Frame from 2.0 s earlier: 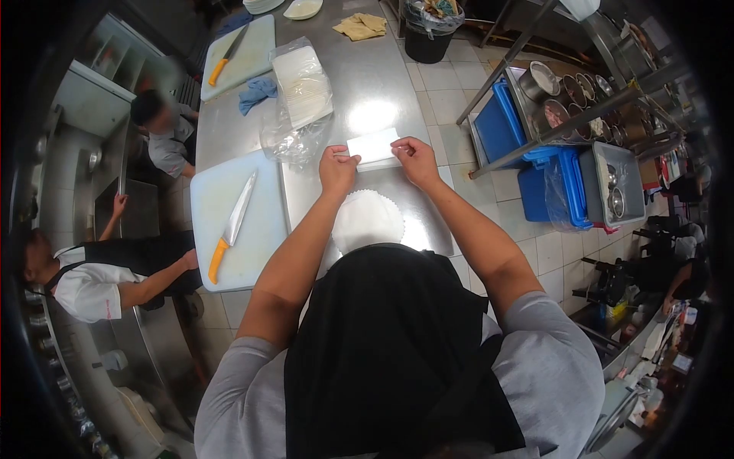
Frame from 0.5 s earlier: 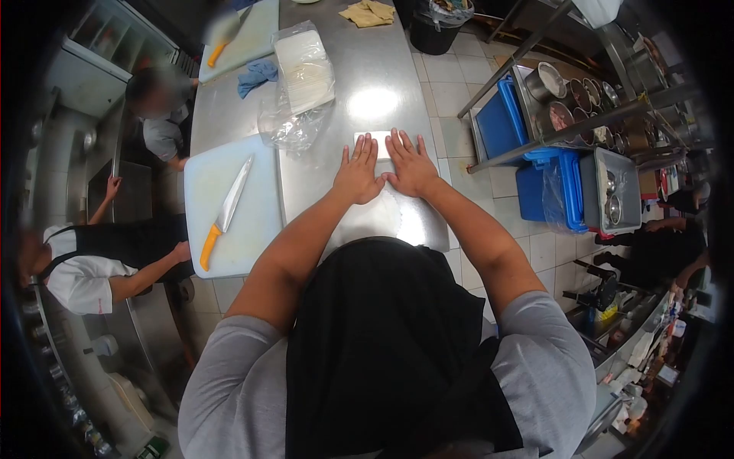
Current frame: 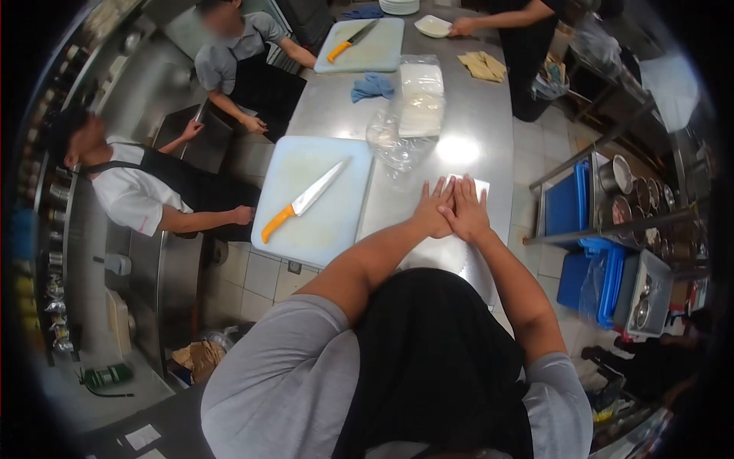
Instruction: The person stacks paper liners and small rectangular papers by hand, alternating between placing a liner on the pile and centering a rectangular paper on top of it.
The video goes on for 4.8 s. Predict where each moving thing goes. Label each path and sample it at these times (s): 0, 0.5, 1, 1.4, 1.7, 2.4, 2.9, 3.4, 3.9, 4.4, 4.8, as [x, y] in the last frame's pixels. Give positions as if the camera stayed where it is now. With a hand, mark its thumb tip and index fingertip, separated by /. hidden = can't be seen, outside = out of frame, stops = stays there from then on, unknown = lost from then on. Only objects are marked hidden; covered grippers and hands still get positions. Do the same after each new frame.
white rectangular paper: [434, 250] [434, 250] [434, 250] [429, 257] [430, 262] [428, 264] [428, 262] [427, 264] [428, 266] [427, 264] [426, 257]
left hand: [457, 219]/[456, 184] [454, 217]/[456, 178] [410, 274]/[419, 263] [413, 275]/[424, 263] [412, 277]/[413, 271] [399, 278]/[413, 273] [406, 270]/[409, 270] [407, 264]/[407, 266] [407, 252]/[414, 253] [406, 255]/[406, 247] [409, 255]/[406, 247]
right hand: [440, 209]/[458, 178] [480, 229]/[498, 213] [447, 263]/[456, 249] [440, 266]/[444, 245] [439, 280]/[438, 261] [441, 280]/[438, 267] [442, 281]/[439, 268] [445, 274]/[441, 262] [447, 269]/[447, 259] [439, 267]/[442, 259] [439, 261]/[445, 254]

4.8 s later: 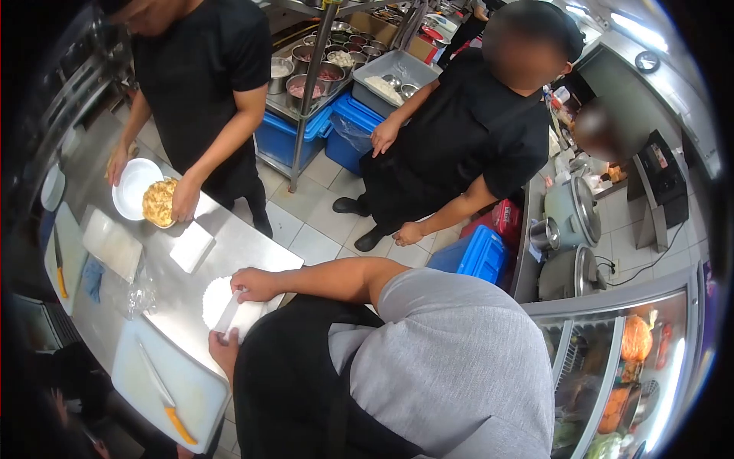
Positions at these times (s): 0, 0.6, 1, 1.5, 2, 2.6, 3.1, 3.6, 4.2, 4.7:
left hand: [230, 328]/[224, 326] [222, 324]/[220, 326] [225, 324]/[222, 333] [221, 326]/[216, 329] [222, 325]/[219, 331] [222, 323]/[217, 324] [217, 320]/[215, 324] [219, 319]/[218, 323] [259, 289]/[231, 268] unknown
right hand: [242, 302]/[237, 294] [232, 301]/[232, 293] [234, 299]/[234, 290] [231, 299]/[233, 290] [233, 294]/[236, 290] [234, 289]/[240, 284] [231, 286]/[235, 280] [241, 326]/[210, 302] [247, 320]/[221, 290] [247, 325]/[221, 292]

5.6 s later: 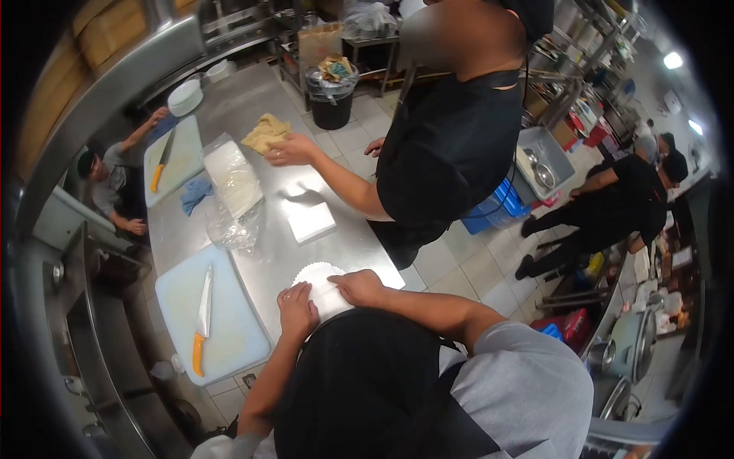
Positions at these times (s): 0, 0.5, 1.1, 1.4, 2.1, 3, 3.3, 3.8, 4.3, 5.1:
white rectangular paper: [328, 298] [310, 275] [317, 284] [310, 261] [310, 218] [314, 218] [316, 218] [311, 221] stops
left hand: [310, 302]/[308, 285] [291, 298]/[289, 281] [302, 299]/[287, 289] [296, 273]/[282, 264] [293, 225]/[280, 216] [319, 228]/[299, 197] [326, 231]/[309, 196] [320, 312]/[316, 291] [332, 312]/[319, 296] [319, 321]/[319, 309]
right hand: [340, 289]/[332, 280] [331, 274]/[325, 269] [335, 275]/[336, 272] [331, 257]/[332, 255] [327, 218]/[329, 216] [355, 230]/[358, 224] [355, 244]/[357, 235] [354, 244]/[356, 236] [350, 310]/[338, 293] [351, 299]/[346, 296]

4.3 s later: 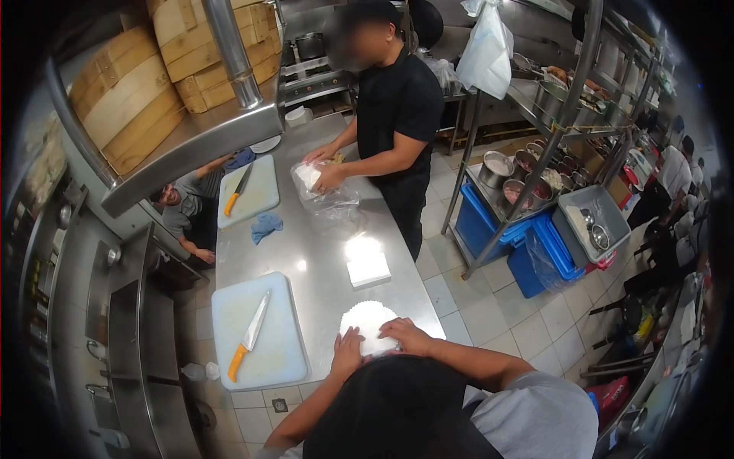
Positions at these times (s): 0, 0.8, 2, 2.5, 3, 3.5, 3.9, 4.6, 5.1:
left hand: [372, 354]/[363, 337] [358, 359]/[360, 348] [359, 353]/[354, 338] [357, 339]/[349, 325] [352, 327]/[341, 320] [351, 329]/[342, 323] [352, 330]/[342, 325] [389, 321]/[375, 297] [382, 337]/[356, 314]
right hand: [389, 354]/[381, 337] [392, 344]/[388, 341] [389, 318]/[389, 317] [383, 320]/[382, 317] [382, 314]/[389, 312] [381, 314]/[390, 306] [374, 343]/[362, 316] [375, 345]/[369, 318] [375, 343]/[370, 317]

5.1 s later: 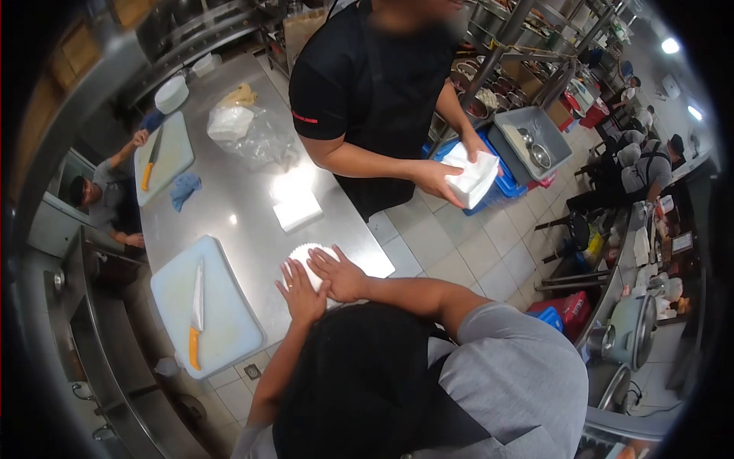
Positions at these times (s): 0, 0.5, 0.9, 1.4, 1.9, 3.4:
white rectangular paper: [320, 279] [315, 280] [315, 284] [297, 248] [292, 200] [291, 210]
left hand: [328, 281]/[295, 261] [318, 284]/[292, 266] [298, 288]/[294, 270] [282, 266]/[278, 256] [284, 214]/[271, 209] [317, 298]/[312, 275]
right hand: [322, 289]/[310, 261] [327, 292]/[311, 264] [334, 276]/[323, 259] [321, 241]/[314, 237] [312, 202]/[311, 199] [331, 288]/[324, 274]

